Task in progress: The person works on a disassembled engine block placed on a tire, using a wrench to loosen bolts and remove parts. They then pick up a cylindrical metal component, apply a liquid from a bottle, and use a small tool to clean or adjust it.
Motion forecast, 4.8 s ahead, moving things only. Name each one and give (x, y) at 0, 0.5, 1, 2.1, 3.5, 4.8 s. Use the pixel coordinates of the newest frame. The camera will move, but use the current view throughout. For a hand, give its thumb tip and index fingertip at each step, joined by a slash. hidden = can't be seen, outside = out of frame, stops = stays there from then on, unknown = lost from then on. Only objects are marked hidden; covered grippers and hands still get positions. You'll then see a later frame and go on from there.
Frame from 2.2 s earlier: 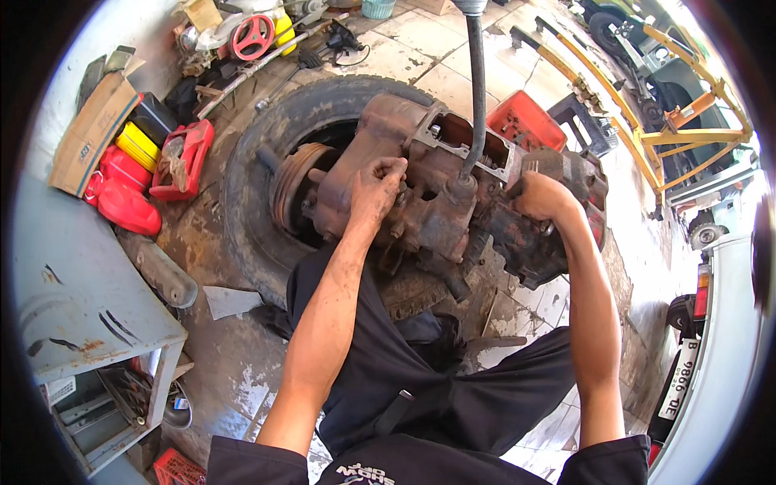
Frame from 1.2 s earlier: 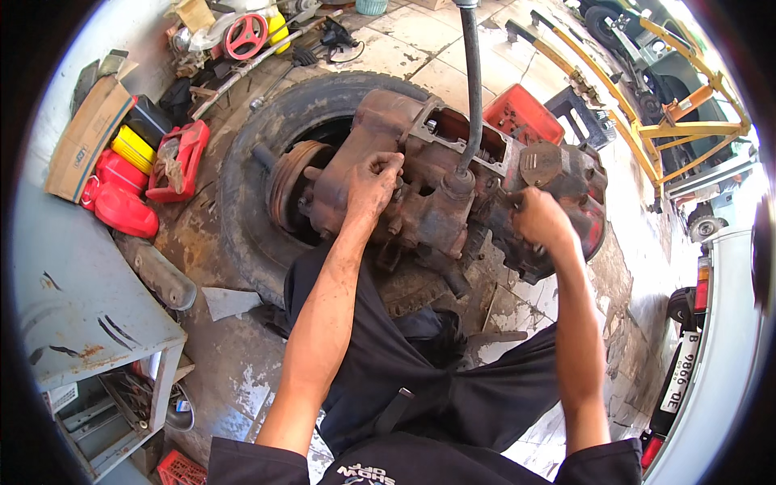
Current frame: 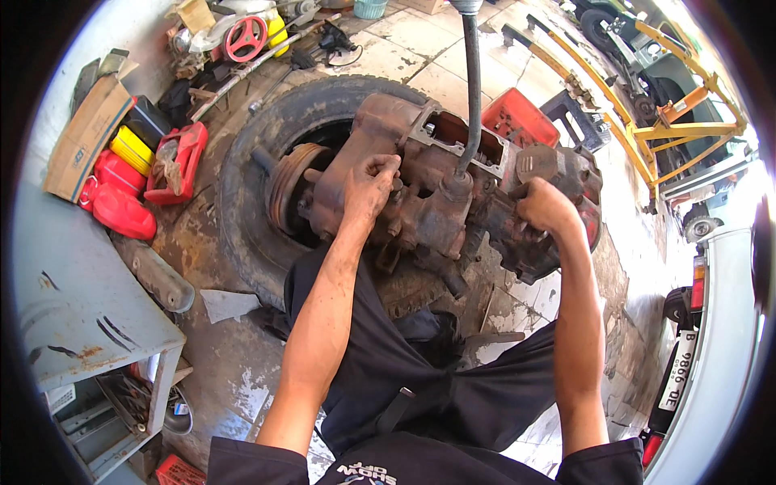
metal open-end wrench: (514, 193) (485, 206) (510, 198) (489, 212) (500, 198) (512, 190)
right hand: (522, 206)/(528, 206) (461, 247)/(487, 217) (521, 213)/(522, 206) (474, 261)/(495, 223) (510, 222)/(511, 213) (518, 201)/(527, 201)

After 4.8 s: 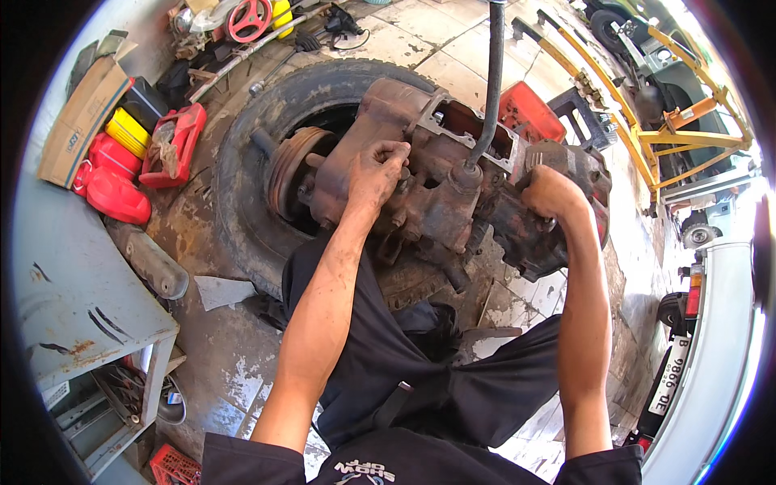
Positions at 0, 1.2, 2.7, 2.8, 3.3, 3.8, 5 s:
metal open-end wrench: (519, 184) (529, 198) (521, 191) (517, 189) (490, 208) (525, 195) (485, 224)
left hand: (407, 145)/(405, 152) (405, 144)/(403, 151) (406, 144)/(403, 152) (404, 145)/(400, 152) (405, 145)/(401, 151) (405, 144)/(401, 151) (422, 163)/(413, 165)
right hand: (525, 197)/(534, 197) (542, 216)/(532, 202) (530, 205)/(531, 203) (523, 204)/(526, 201) (472, 252)/(494, 219) (530, 212)/(528, 198) (476, 250)/(496, 225)

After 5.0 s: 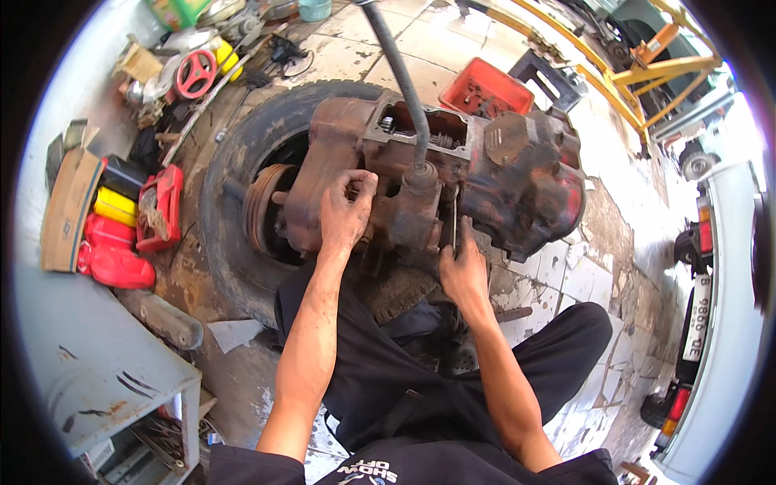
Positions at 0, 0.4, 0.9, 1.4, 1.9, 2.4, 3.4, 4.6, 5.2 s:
metal open-end wrench: (456, 218) (466, 197) (443, 183) (448, 222) (469, 229) (491, 185) (461, 182) hidden (462, 202)
left hand: (374, 177)/(370, 180) (379, 198)/(375, 199) (384, 199)/(376, 197) (421, 194)/(381, 168) (418, 205)/(384, 166) (431, 205)/(397, 165) (428, 196)/(413, 158) (428, 193)/(412, 160) (430, 186)/(415, 158)
right hand: (452, 247)/(468, 217) (466, 230)/(470, 206) (427, 224)/(443, 199) (451, 263)/(460, 233) (474, 255)/(475, 237) (510, 188)/(513, 179) (449, 222)/(453, 204) (476, 153)/(480, 156) (480, 233)/(487, 224)

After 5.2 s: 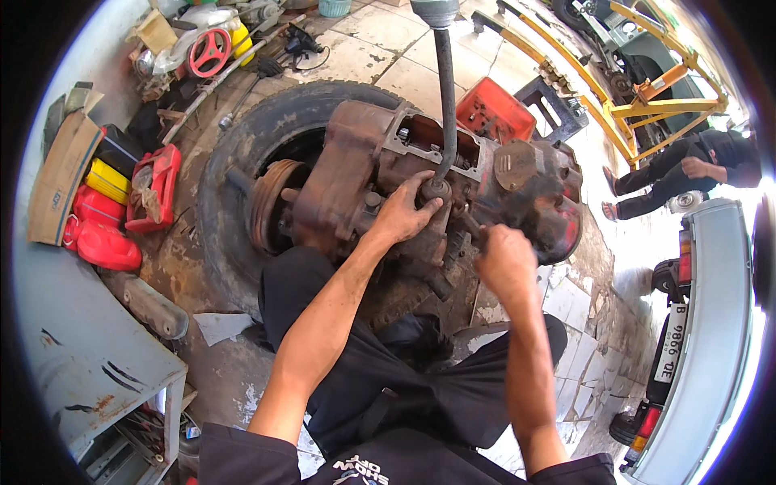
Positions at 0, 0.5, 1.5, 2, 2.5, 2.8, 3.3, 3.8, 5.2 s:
metal open-end wrench: (470, 219) (498, 182) (490, 221) (495, 178) (473, 209) (475, 219) (493, 184) (470, 198) hidden
left hand: (441, 200)/(428, 172) (438, 202)/(428, 172) (446, 199)/(433, 173) (440, 200)/(428, 173) (446, 188)/(434, 175) (433, 178)/(430, 176) stops
right hand: (485, 250)/(492, 242) (508, 192)/(514, 186) (506, 239)/(510, 232) (511, 183)/(515, 179) (465, 243)/(472, 232) (487, 251)/(492, 238) (515, 180)/(513, 176) (470, 221)/(473, 226) (475, 209)/(474, 210)

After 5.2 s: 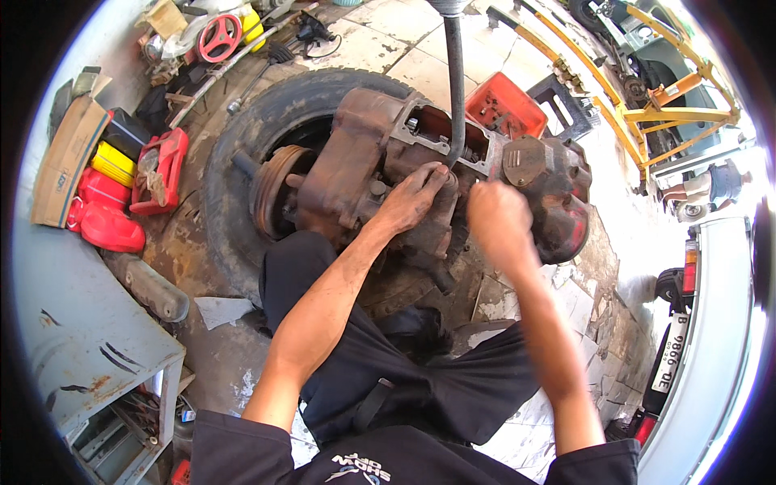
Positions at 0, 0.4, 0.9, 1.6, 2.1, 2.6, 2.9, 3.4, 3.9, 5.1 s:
metal open-end wrench: hidden (463, 221) (500, 176) (474, 199) (500, 208) (502, 167) (493, 175) (479, 190) (501, 206) (477, 190)
right hand: (481, 203)/(479, 204) (470, 250)/(477, 241) (521, 180)/(523, 173) (458, 231)/(468, 221) (514, 223)/(521, 211) (514, 164)/(514, 167) (499, 168)/(497, 168) (471, 210)/(472, 213) (504, 238)/(514, 210) (467, 218)/(469, 217)

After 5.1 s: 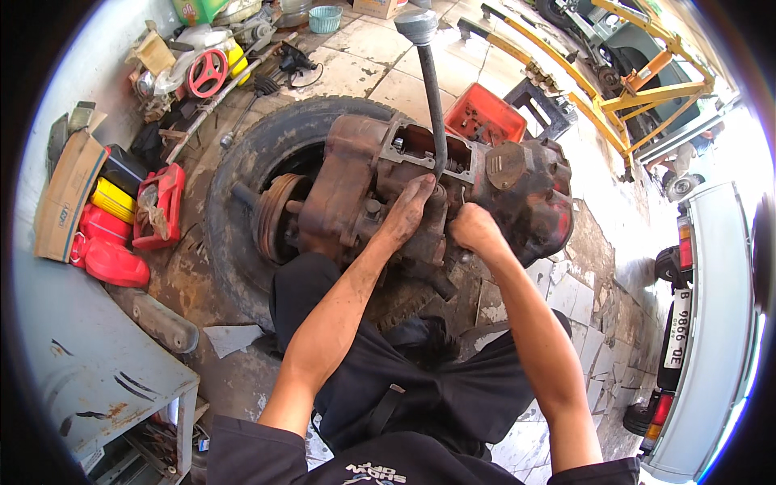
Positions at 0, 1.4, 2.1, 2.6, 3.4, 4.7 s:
metal open-end wrench: (463, 199) (457, 256) (486, 191) (464, 206) (459, 204) (455, 209)
left hand: (428, 174)/(431, 177) (432, 195)/(433, 196) (438, 180)/(438, 182) (438, 180)/(438, 183) (435, 179)/(438, 184) (431, 181)/(432, 183)
right hand: (457, 226)/(458, 225) (457, 274)/(458, 280) (500, 202)/(500, 203) (464, 239)/(469, 207) (448, 228)/(465, 206) (441, 245)/(465, 214)

